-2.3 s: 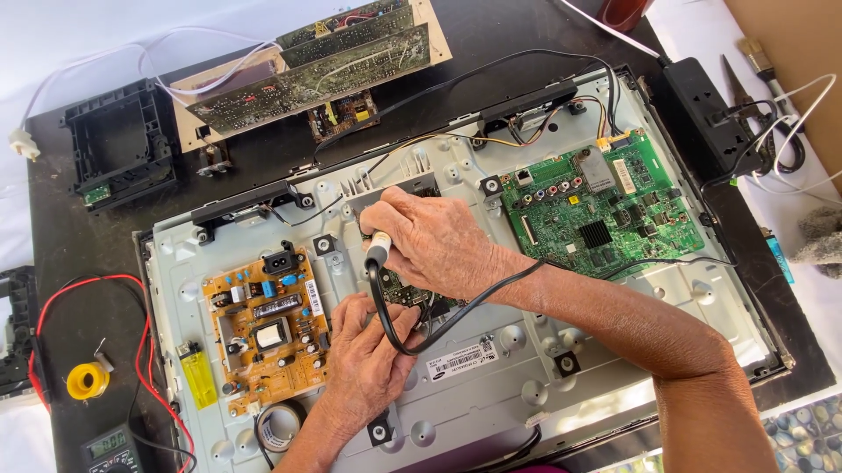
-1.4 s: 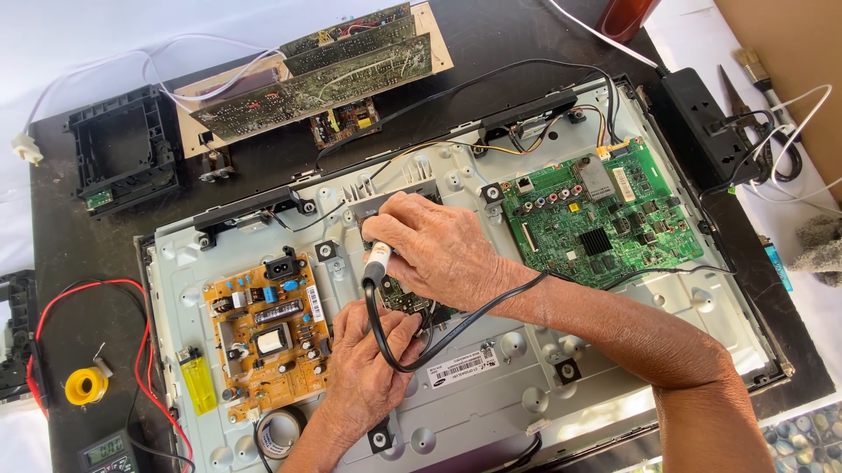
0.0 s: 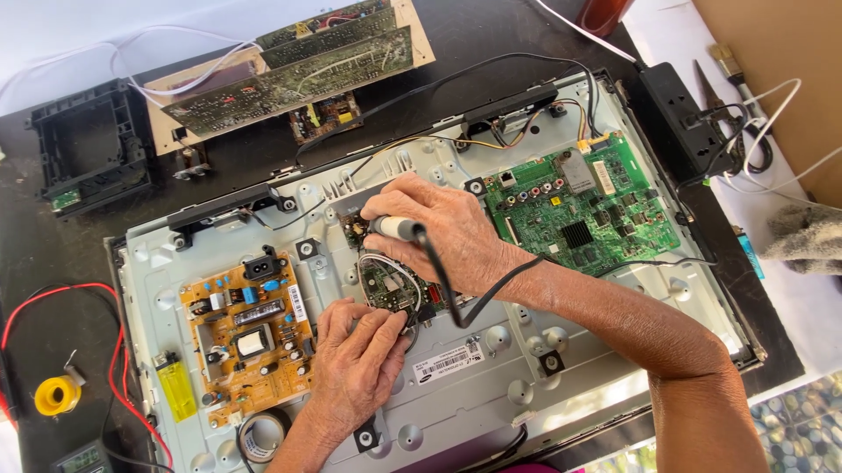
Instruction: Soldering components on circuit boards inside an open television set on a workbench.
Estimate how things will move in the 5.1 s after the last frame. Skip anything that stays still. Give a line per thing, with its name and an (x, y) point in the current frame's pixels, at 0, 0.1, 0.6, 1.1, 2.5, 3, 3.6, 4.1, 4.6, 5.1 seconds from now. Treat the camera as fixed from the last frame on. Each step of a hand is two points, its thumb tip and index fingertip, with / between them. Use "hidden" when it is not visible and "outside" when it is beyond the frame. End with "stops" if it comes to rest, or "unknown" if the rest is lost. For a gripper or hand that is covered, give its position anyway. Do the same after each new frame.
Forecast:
white and grey soldering iron: (391, 227) (409, 218) (599, 151) (715, 145) (687, 170) (660, 203) (641, 216) (636, 218) (635, 223) (650, 226)
right hand: (367, 238)/(369, 218) (374, 236)/(379, 207) (508, 180)/(508, 157) (637, 156)/(624, 147) (631, 178)/(627, 165) (605, 200)/(613, 188) (586, 217)/(596, 201) (581, 217)/(593, 203) (580, 219)/(594, 206) (591, 217)/(606, 203)

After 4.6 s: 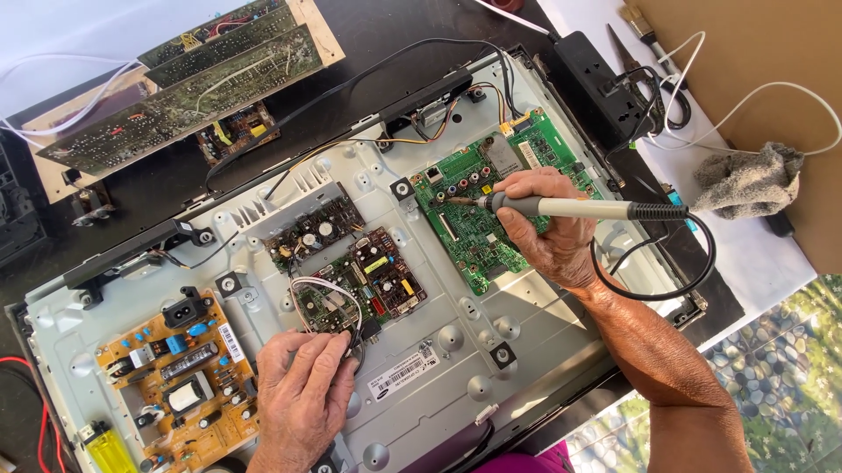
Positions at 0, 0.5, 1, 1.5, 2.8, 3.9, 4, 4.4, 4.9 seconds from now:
white and grey soldering iron: (555, 206) (568, 208) (565, 210) (565, 208) (576, 197) (584, 191) stops
right hand: (502, 210)/(514, 194) (513, 207)/(524, 190) (511, 208)/(522, 193) (511, 207)/(523, 191) (522, 192)/(534, 181) (533, 182)/(546, 176) stops

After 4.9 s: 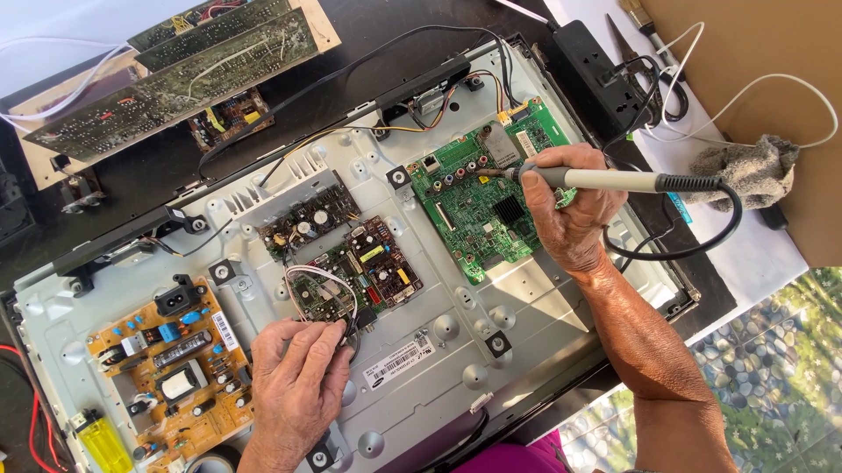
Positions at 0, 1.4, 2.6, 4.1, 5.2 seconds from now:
white and grey soldering iron: (584, 179) (594, 174) (614, 175) (509, 200) (509, 199)
right hand: (530, 169)/(542, 164) (540, 164)/(553, 158) (559, 158)/(569, 153) (456, 209)/(462, 186) (459, 208)/(461, 187)

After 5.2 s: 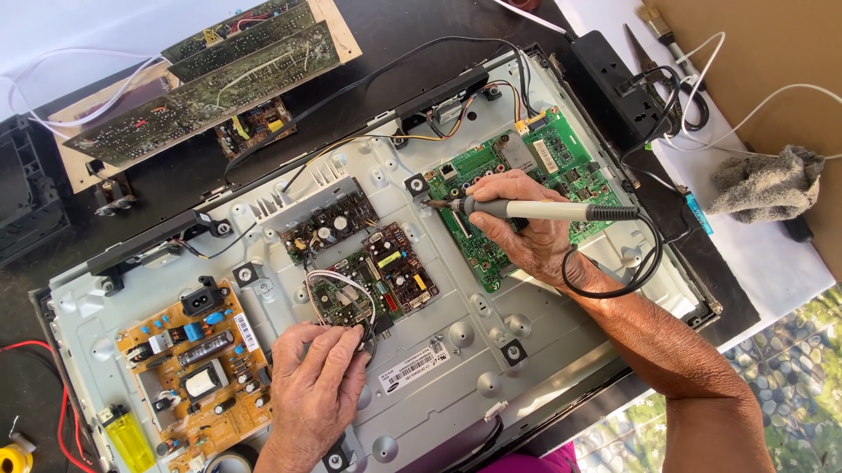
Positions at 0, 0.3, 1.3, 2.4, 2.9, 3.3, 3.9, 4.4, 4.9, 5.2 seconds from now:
white and grey soldering iron: (526, 209) (531, 209) (529, 203) (568, 197) (631, 212) (646, 205) stops
right hand: (476, 217)/(479, 196) (480, 214)/(484, 194) (479, 210)/(482, 191) (510, 200)/(519, 184) (558, 224)/(564, 209) (587, 207)/(585, 207) (577, 212)/(581, 209) stops

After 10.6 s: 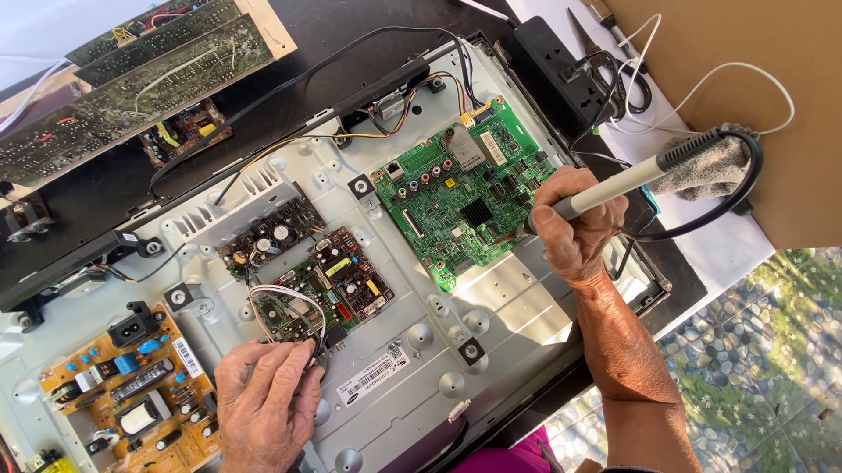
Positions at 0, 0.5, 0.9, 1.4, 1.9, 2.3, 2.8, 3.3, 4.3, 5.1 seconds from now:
white and grey soldering iron: (600, 193) (603, 191) (609, 189) (609, 189) (607, 190) (609, 187) (608, 187) (605, 185) (606, 181) (609, 174)
right hand: (541, 206)/(540, 205) (545, 204)/(545, 204) (550, 204)/(549, 200) (552, 200)/(552, 202) (548, 203)/(549, 202) (550, 197)/(551, 197) (549, 196)/(550, 197) (549, 193)/(548, 196) (549, 186)/(548, 191) (553, 182)/(550, 185)

